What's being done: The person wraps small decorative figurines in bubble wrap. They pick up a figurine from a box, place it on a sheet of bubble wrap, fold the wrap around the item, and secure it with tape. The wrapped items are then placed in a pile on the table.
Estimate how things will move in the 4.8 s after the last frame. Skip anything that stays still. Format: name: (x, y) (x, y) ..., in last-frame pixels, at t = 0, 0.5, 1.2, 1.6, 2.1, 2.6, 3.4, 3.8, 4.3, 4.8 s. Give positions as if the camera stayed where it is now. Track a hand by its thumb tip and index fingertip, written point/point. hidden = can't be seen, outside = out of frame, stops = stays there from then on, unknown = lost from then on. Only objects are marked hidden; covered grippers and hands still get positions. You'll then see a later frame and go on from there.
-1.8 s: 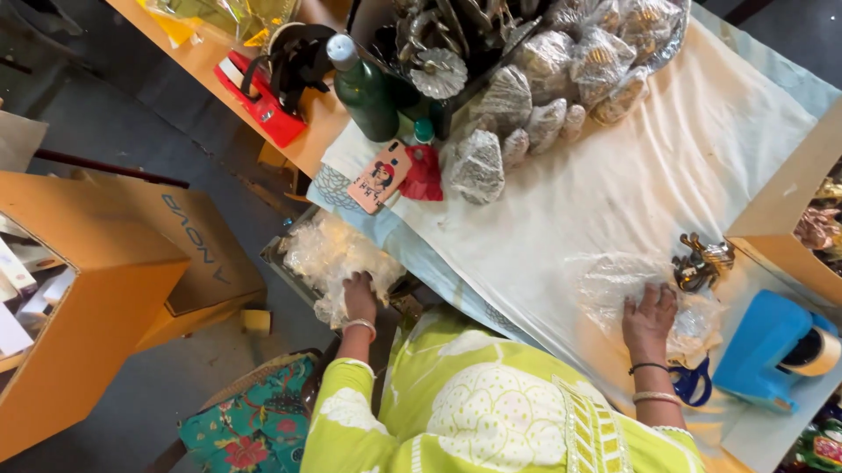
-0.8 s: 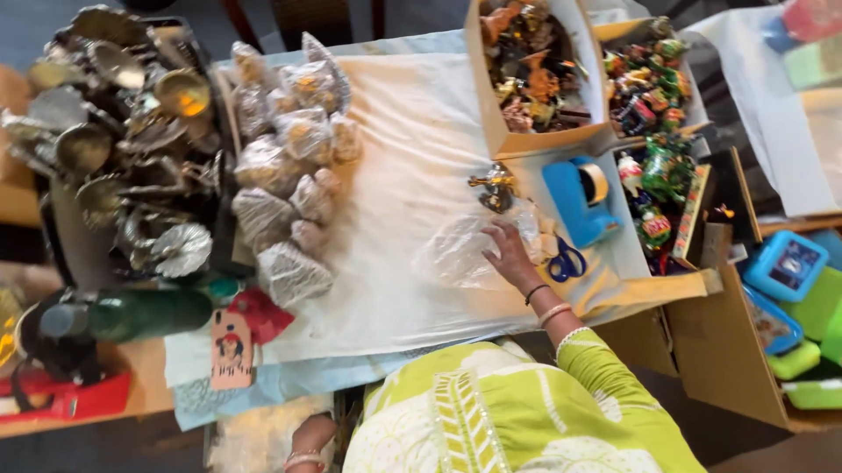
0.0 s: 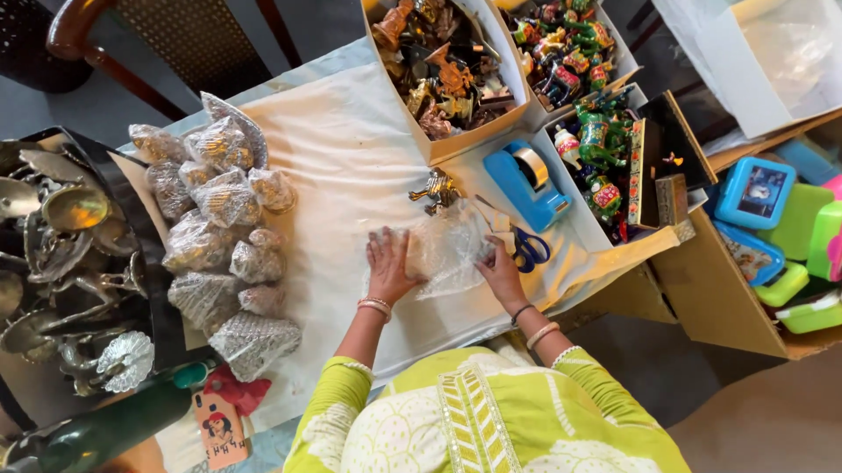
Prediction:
small metal figurine: (438, 192) (438, 192) (438, 192) (434, 183) (460, 184) (402, 249) (418, 252) (417, 252) (419, 246) (423, 246)
bubble wrap sheet: (441, 255) (428, 251) (429, 242) (421, 247) (424, 251) (415, 253) (413, 253) (417, 254) (431, 239) (439, 243)
left hand: (426, 281)/(407, 231) (426, 272)/(400, 231) (421, 272)/(399, 234) (414, 279)/(412, 251) (412, 284)/(414, 256) (381, 267)/(381, 248) (387, 274)/(384, 259) (378, 260)/(365, 250) (422, 260)/(423, 245) (413, 236)/(406, 249)
right hand: (475, 263)/(484, 238) (460, 260)/(469, 232) (482, 195)/(486, 191) (424, 189)/(441, 169) (450, 193)/(475, 170) (417, 255)/(406, 246) (433, 274)/(430, 242) (427, 273)/(424, 244) (442, 265)/(445, 241) (466, 264)/(471, 255)

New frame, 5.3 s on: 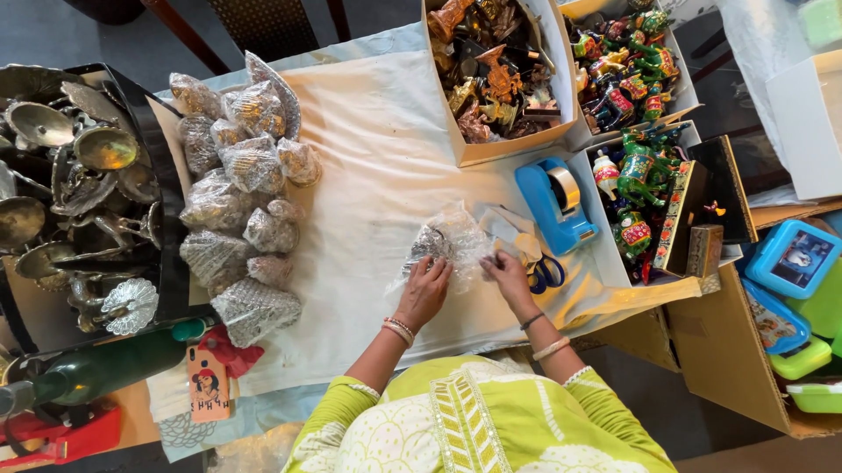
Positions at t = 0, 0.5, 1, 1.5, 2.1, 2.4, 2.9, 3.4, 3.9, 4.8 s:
bubble wrap sheet: (447, 250) (427, 249) (428, 248) (431, 252) (431, 253) (431, 252) (431, 253) (428, 250) (430, 253) (418, 261)
left hand: (444, 283)/(450, 265) (436, 291)/(441, 271) (426, 282)/(433, 264) (425, 277)/(431, 260) (426, 275)/(431, 259) (428, 275)/(432, 259) (430, 275)/(433, 259) (428, 274)/(431, 260) (427, 275)/(430, 260) (403, 294)/(390, 268)
right hand: (482, 260)/(487, 264) (428, 249)/(422, 247) (427, 252)/(416, 247) (430, 236)/(440, 206) (444, 243)/(445, 234) (438, 238)/(439, 223) (440, 234)/(436, 221) (444, 248)/(435, 237) (441, 241)/(442, 236) (429, 271)/(416, 257)

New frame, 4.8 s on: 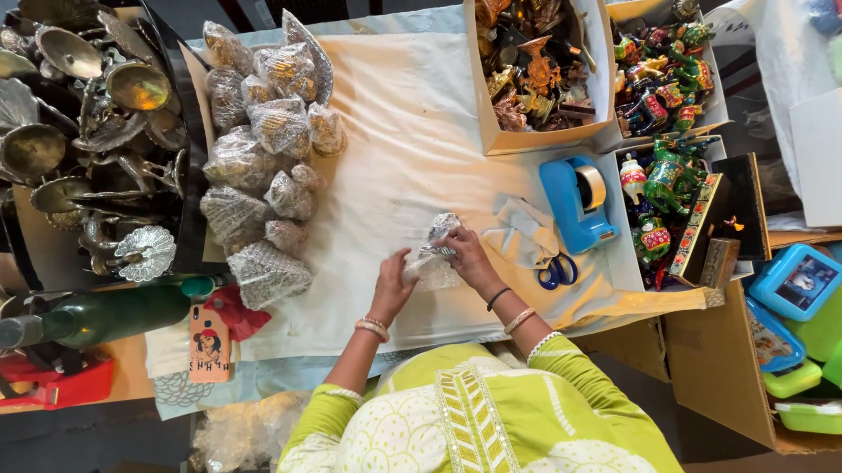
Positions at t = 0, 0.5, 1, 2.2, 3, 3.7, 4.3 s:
bubble wrap sheet: (437, 247) (449, 233) stops
left hand: (418, 278)/(408, 251) (439, 255)/(448, 243) (440, 247)/(446, 239) (449, 256)/(449, 250) (452, 262)/(453, 250) (452, 251)/(456, 244) (447, 244)/(451, 239)
right hand: (446, 258)/(435, 244) (451, 259)/(450, 233) (454, 277)/(455, 272) (452, 264)/(456, 255) (460, 259)/(466, 249) (463, 250)/(463, 236) (461, 249)/(468, 236)

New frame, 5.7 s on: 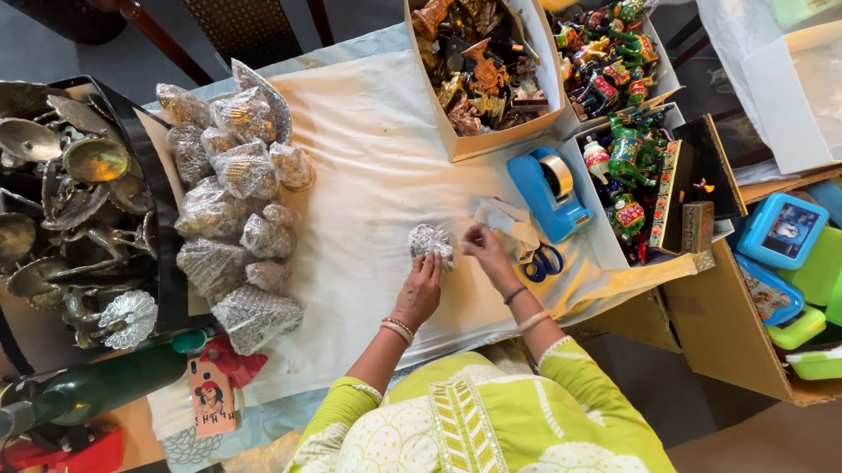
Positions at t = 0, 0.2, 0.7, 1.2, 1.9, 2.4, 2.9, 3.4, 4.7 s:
strip of clear tape: hidden hidden hidden (573, 196) (585, 230) (568, 258) (435, 247) (434, 246) hidden
right hand: (463, 243)/(467, 236) (532, 229)/(537, 227) (572, 205)/(578, 204) (579, 203)/(581, 205) (589, 223)/(591, 225) (566, 252)/(568, 253) (437, 255)/(441, 252) (438, 254)/(438, 249) (450, 258)/(453, 243)

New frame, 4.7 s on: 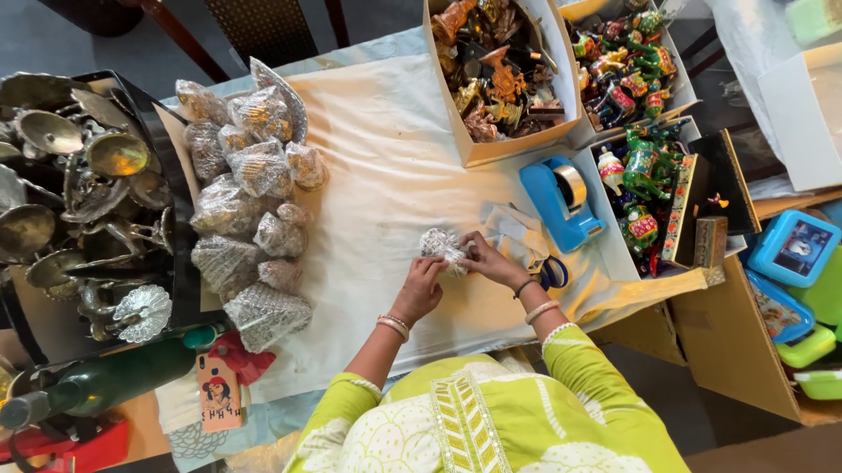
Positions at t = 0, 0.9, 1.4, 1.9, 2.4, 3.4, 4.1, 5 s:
small metal figurine: (443, 250) (433, 238) (367, 240) (345, 229) (326, 212) (319, 131) stops
bubble wrap sheet: (443, 250) (433, 238) (367, 240) (345, 229) (326, 212) (319, 131) stops
left hand: (435, 288)/(447, 263) (435, 260)/(425, 228) (368, 252)/(368, 234) (358, 237)/(347, 223) (351, 219)/(325, 213) (340, 136)/(323, 140) (363, 150)/(334, 160) (356, 172)/(353, 139)
right hand: (459, 261)/(462, 246) (475, 227)/(458, 229) (458, 256)/(456, 239) (466, 263)/(463, 247) (469, 266)/(466, 252) stops

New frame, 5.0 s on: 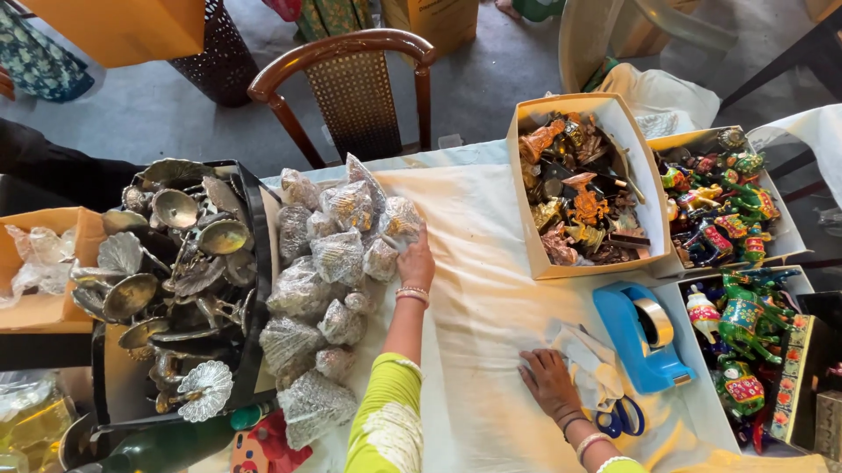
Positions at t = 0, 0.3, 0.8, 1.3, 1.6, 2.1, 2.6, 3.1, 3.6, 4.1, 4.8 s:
bubble wrap sheet: hidden hidden hidden hidden hidden hidden hidden outside outside (445, 410) (555, 416)
left hand: (418, 253)/(421, 223) (418, 274)/(415, 257) (444, 312)/(428, 283) (457, 440)/(437, 402) (441, 470)/(424, 434) outside (338, 470)/(308, 472) outside outside (440, 414)/(429, 416) (534, 432)/(536, 405)
right hand: (522, 369)/(522, 353) (521, 370)/(521, 354) (517, 368)/(518, 355) (516, 365)/(517, 351) (508, 351)/(509, 340) (508, 312)/(511, 302) (509, 315)/(509, 301) (511, 316)/(510, 300) (510, 327)/(509, 305) (455, 414)/(443, 398) (578, 379)/(571, 382)

